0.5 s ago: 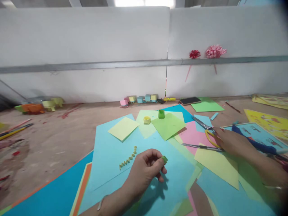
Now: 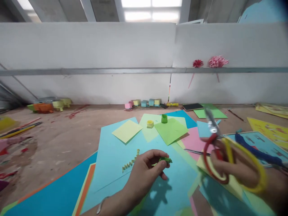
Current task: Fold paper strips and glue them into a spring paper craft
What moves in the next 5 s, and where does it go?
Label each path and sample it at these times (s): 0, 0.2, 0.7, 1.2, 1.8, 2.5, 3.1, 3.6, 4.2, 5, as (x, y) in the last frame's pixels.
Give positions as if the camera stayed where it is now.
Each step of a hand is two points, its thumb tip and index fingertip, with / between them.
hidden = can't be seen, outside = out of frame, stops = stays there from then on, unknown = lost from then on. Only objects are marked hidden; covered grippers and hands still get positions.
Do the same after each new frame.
small folded green paper strips: (166, 160) (168, 164) (171, 166) (171, 169) (171, 167) (152, 148) (157, 152) (157, 154) (157, 153) (160, 154)
scissors with red and yellow handles: (223, 150) (186, 155) (181, 153) (177, 159) (177, 159) (184, 158) (181, 157) (180, 158) (180, 158) (215, 126)
left hand: (170, 162)/(168, 159) (171, 168)/(167, 155) (172, 170)/(168, 166) (164, 179)/(174, 170) (169, 173)/(174, 167) (152, 148)/(153, 149) (155, 160)/(160, 155) (155, 160)/(162, 157) (157, 159)/(163, 159) (163, 157)/(163, 153)
right hand: (211, 157)/(205, 144) (178, 177)/(174, 148) (175, 165)/(173, 143) (174, 171)/(171, 148) (175, 168)/(171, 146) (183, 160)/(174, 149) (181, 161)/(174, 149) (182, 165)/(173, 151) (180, 165)/(174, 152) (210, 128)/(211, 128)

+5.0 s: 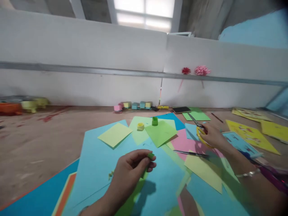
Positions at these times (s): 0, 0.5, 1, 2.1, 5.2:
small folded green paper strips: (151, 157) (167, 183) (173, 190) (170, 197) (163, 183)
scissors with red and yellow handles: (201, 128) (211, 141) stops
left hand: (154, 159)/(153, 156) (163, 181)/(164, 165) (172, 196)/(172, 186) (172, 187)/(171, 185) (158, 187)/(159, 179)
right hand: (197, 130)/(198, 130) (181, 169)/(180, 163) (188, 204)/(178, 193) (179, 209)/(171, 204) unknown

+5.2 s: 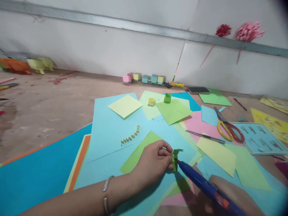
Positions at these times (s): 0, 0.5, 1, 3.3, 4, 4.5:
small folded green paper strips: (175, 158) (175, 159) (174, 159) (189, 182) (190, 186) (192, 189)
left hand: (170, 161)/(171, 154) (168, 160)/(175, 159) (168, 160)/(174, 153) (184, 183)/(185, 167) (182, 180)/(185, 180) (184, 187)/(186, 185)

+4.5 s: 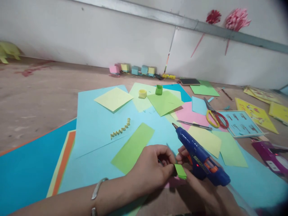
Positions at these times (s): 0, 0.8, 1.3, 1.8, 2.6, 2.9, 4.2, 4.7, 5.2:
small folded green paper strips: (180, 172) (178, 166) (177, 169) (179, 170) (182, 174) (182, 177) (169, 153) (168, 155) (169, 156)
blue hot glue gun: (199, 156) (200, 158) (209, 160) (212, 161) (206, 148) (203, 148) hidden (190, 187) (190, 188)
left hand: (174, 170)/(175, 169) (175, 175)/(174, 170) (171, 172)/(173, 174) (169, 170)/(173, 174) (175, 170)/(175, 180) (179, 173)/(181, 178) (161, 150)/(169, 152) (174, 157)/(168, 151) (181, 162)/(169, 151)

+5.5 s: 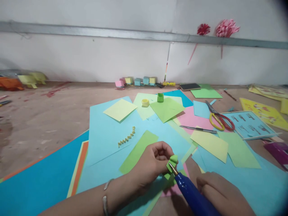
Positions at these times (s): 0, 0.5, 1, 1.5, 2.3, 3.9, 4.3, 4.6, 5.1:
small folded green paper strips: (172, 163) (172, 164) (172, 164) (171, 156) (171, 162) (181, 171) (180, 177) (184, 174) (181, 166)
blue hot glue gun: (194, 196) (194, 196) (194, 197) (222, 192) (206, 174) (215, 169) (216, 173) (215, 172) (278, 134)
left hand: (183, 168)/(171, 157) (180, 170)/(171, 159) (178, 170)/(171, 162) (179, 161)/(168, 152) (173, 156)/(170, 157) (181, 175)/(177, 172) (183, 172)/(177, 175) (189, 174)/(182, 178) (186, 163)/(179, 169)
right hand: (202, 182)/(198, 197) (201, 181)/(201, 197) (215, 191)/(202, 191) (223, 195)/(218, 197) (199, 180)/(207, 195) (183, 168)/(185, 162) (191, 171)/(190, 168) (195, 178)/(195, 177) (285, 140)/(280, 137)

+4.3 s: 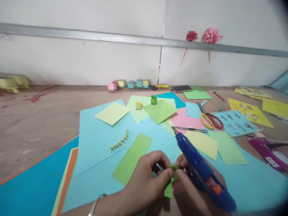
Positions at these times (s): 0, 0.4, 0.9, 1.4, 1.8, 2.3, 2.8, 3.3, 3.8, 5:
small folded green paper strips: (172, 177) (176, 174) (173, 167) (164, 154) (164, 151) (161, 150) (161, 151) (162, 157) (163, 158) (167, 167)
blue hot glue gun: (203, 170) (203, 169) (258, 131) (234, 135) stops
left hand: (175, 172)/(170, 175) (180, 173)/(174, 178) (177, 163)/(171, 170) (168, 153)/(164, 153) (159, 155)/(162, 152) (160, 154)/(161, 148) (162, 153)/(164, 148) (163, 153)/(168, 151) (165, 158)/(167, 153) (169, 162)/(165, 166)
right hand: (182, 170)/(182, 168) (186, 177)/(186, 176) (265, 135)/(261, 133) unknown

